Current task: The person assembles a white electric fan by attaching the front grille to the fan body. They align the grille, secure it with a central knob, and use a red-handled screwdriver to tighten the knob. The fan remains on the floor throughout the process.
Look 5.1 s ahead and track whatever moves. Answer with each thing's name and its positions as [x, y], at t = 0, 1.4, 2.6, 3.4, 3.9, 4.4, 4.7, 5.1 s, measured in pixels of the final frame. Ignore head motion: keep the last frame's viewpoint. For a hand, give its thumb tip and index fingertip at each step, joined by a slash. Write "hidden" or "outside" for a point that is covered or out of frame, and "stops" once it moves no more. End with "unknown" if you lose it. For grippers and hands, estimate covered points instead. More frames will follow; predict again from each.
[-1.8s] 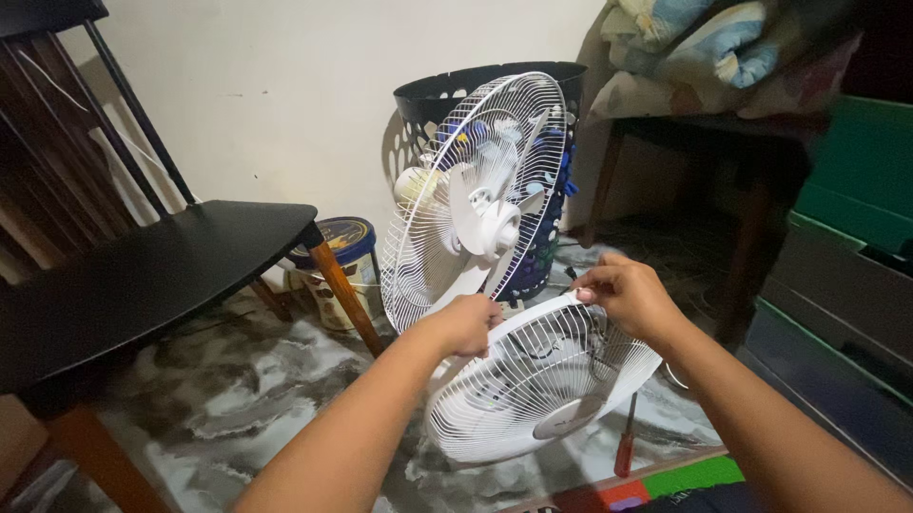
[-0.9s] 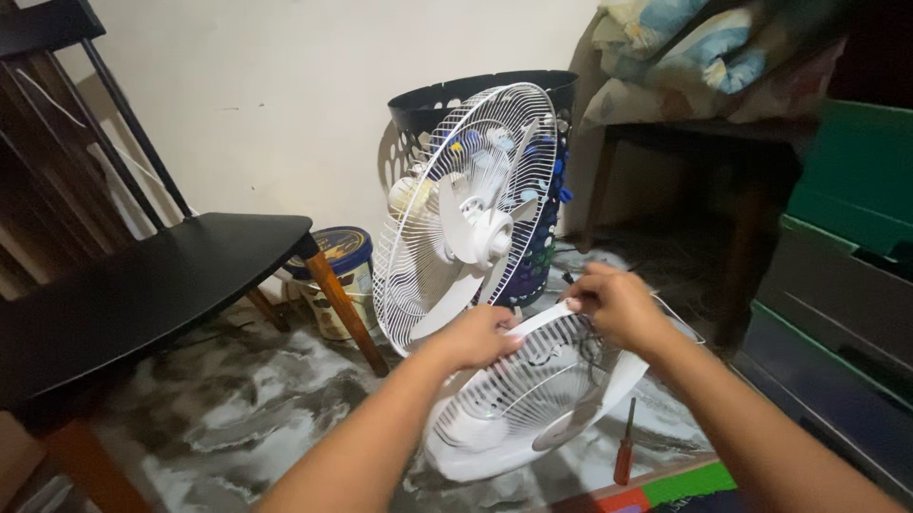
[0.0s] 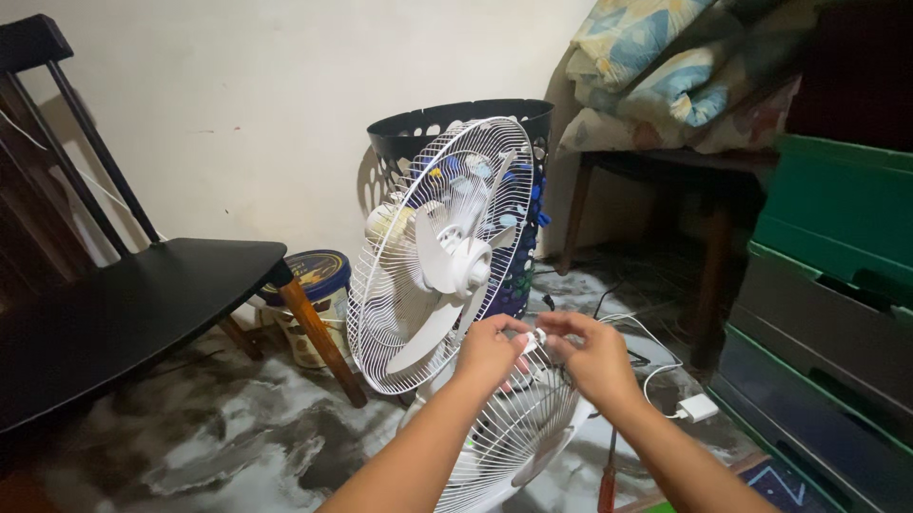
white front fan grille: [516, 430] [526, 418] [531, 419] [536, 418] [538, 422] [537, 424] [539, 422] [540, 414]
right hand: [548, 342]/[541, 318] [540, 349]/[529, 335] [541, 344]/[531, 329] [537, 345]/[541, 337] [538, 341]/[543, 327] [535, 338]/[537, 333] [539, 341]/[538, 333] [540, 346]/[530, 339]

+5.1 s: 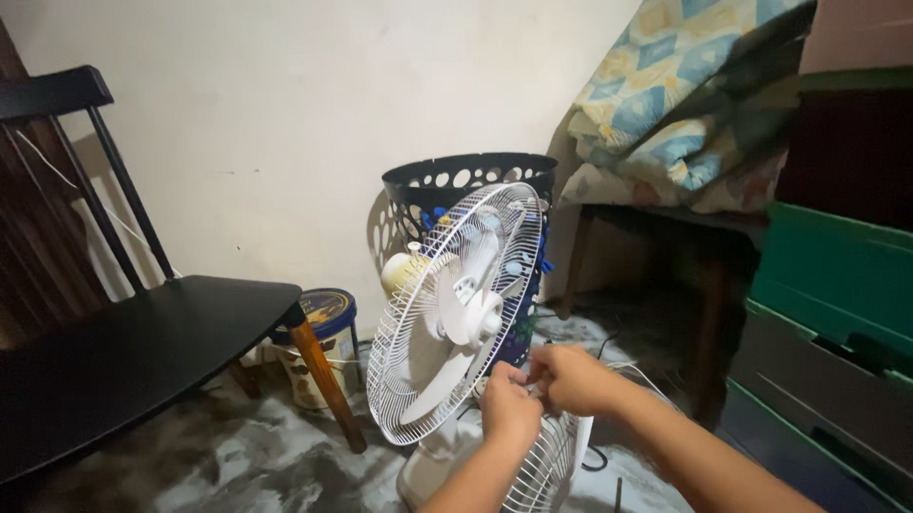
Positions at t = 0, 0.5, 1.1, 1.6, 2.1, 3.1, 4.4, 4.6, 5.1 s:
white front fan grille: [548, 462] [556, 403] [526, 320] [516, 295] [516, 301] [504, 310] [504, 318] stops
left hand: [529, 400]/[522, 381] [557, 327]/[527, 300] [518, 205]/[503, 192] [501, 198]/[496, 187] [508, 205]/[494, 198] [498, 210]/[487, 203] [492, 214]/[479, 208] [493, 215]/[480, 207] [489, 220]/[474, 214]
right hand: [548, 391]/[538, 383] [553, 312]/[548, 306] [523, 209]/[522, 198] [521, 188]/[496, 175] [515, 189]/[495, 183] [506, 206]/[500, 194] [500, 206]/[491, 193] [504, 207]/[494, 194] [499, 212]/[491, 202]

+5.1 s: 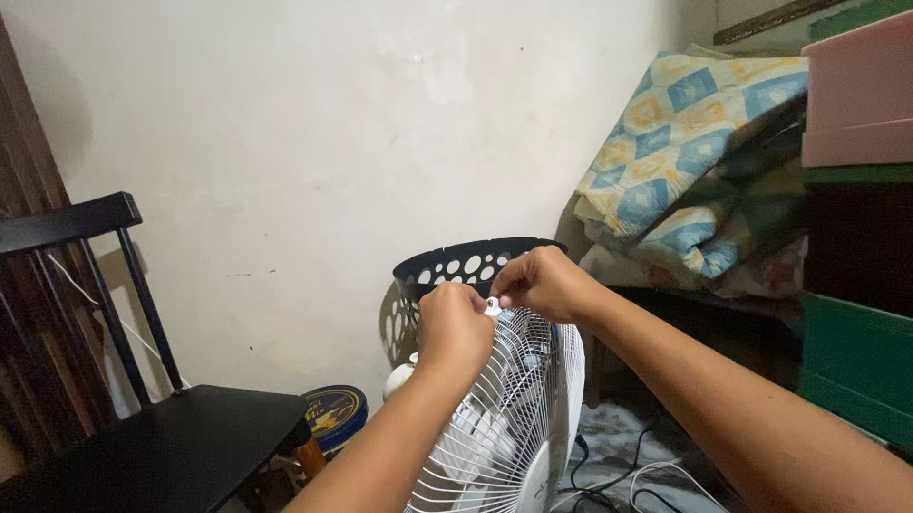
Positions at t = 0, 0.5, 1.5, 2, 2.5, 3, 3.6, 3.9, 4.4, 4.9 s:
white electric fan body: [459, 430] [459, 430] [459, 430] [459, 430] [459, 430] [459, 430] [459, 430] [459, 430] [459, 430] [474, 382]
left hand: [495, 316]/[481, 310] [490, 315]/[477, 311] [485, 311]/[472, 295] [481, 317]/[476, 294] [504, 298]/[485, 298] [502, 297]/[476, 283] [501, 293]/[489, 281] [501, 292]/[488, 291] [501, 296]/[486, 300] [494, 294]/[481, 298]
right hand: [505, 306]/[496, 297] [500, 302]/[491, 290] [493, 302]/[484, 295] [502, 303]/[485, 288] [506, 293]/[512, 261] [512, 270]/[519, 256] [529, 248]/[528, 250] [607, 294]/[608, 295] [577, 363]/[555, 366] [574, 345]/[550, 352]

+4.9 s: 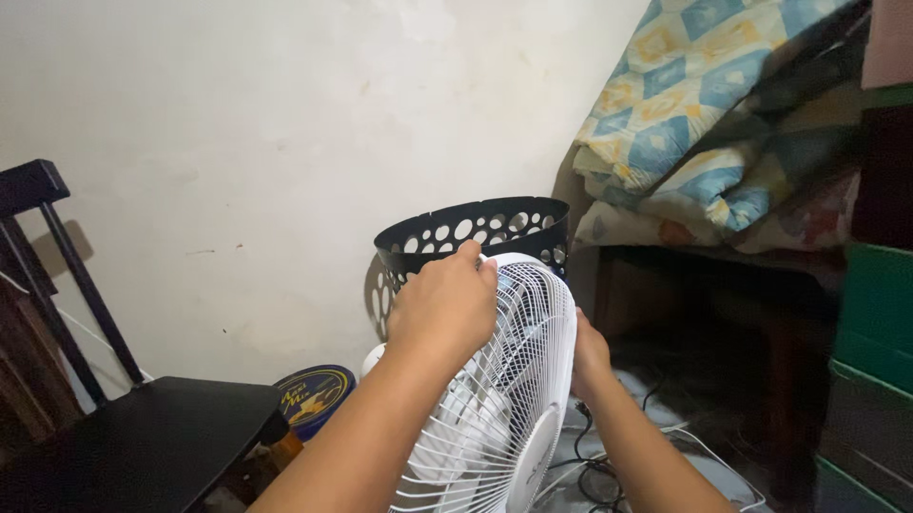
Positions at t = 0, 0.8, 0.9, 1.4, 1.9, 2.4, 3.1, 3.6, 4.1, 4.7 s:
white front fan grille: [501, 393] [443, 425] [441, 428] [438, 427] [446, 424] [459, 430] stops
white electric fan body: [458, 418] [429, 423] [429, 423] [427, 423] [435, 425] [448, 432] [441, 431] stops
left hand: [487, 262]/[473, 267] [440, 273]/[426, 247] [437, 278]/[425, 273] [439, 277]/[426, 271] [437, 290]/[425, 293] [442, 286]/[428, 293] [458, 293]/[439, 299] [462, 292]/[445, 298] [461, 286]/[447, 284] [460, 291]/[443, 297]
right hand: [578, 310]/[552, 319] [573, 333]/[546, 332] [572, 332]/[550, 331] [580, 338]/[560, 349] [593, 334]/[566, 344] [588, 373]/[567, 379] [591, 384]/[559, 373] [581, 376]/[550, 364] [581, 385]/[555, 373] [575, 371]/[551, 363]

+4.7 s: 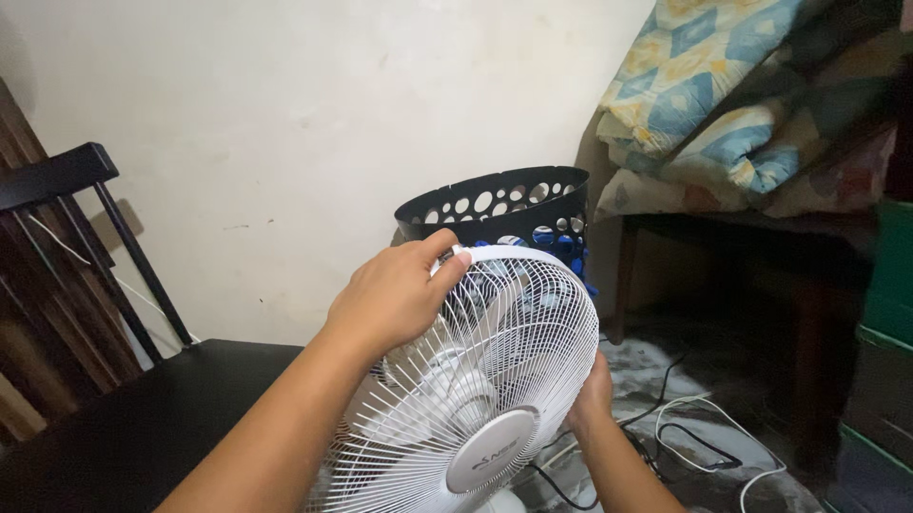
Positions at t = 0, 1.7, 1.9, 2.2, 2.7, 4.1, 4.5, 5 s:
white front fan grille: [468, 395] [472, 376] [468, 371] [472, 367] [477, 369] [473, 380] [466, 383] [464, 381]
red-handled screwdriver: hidden hidden [654, 410] [654, 176] [496, 219] [485, 217] [481, 222] [477, 223]
left hand: [462, 257]/[449, 265] [465, 257]/[454, 256] [473, 256]/[461, 254] [477, 255]/[465, 252] [476, 259]/[470, 242] [473, 264]/[438, 223] [452, 266]/[436, 232] [453, 271]/[437, 238]

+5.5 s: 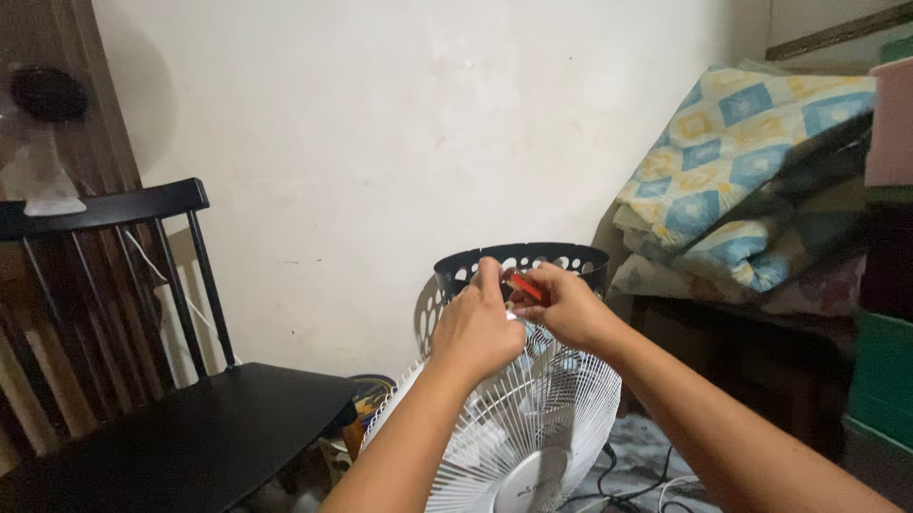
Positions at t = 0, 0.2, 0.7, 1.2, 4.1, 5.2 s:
white front fan grille: [511, 430] [507, 431] [503, 436] [490, 440] [567, 390] [582, 389]
white electric fan body: [484, 442] [480, 437] [474, 436] [461, 429] [497, 401] [489, 404]
red-handled screwdriver: [525, 286] [525, 282] [525, 279] [528, 276] [589, 261] [590, 261]
left hand: [508, 320]/[492, 276] [507, 317]/[492, 272] [497, 309]/[489, 292] [353, 476]/[359, 478] [460, 445]/[447, 449] [619, 392]/[544, 291]
right hand: [514, 312]/[517, 301] [516, 311]/[519, 299] [517, 309]/[520, 300] [513, 304]/[519, 299] [575, 291]/[567, 285] [575, 293]/[568, 287]

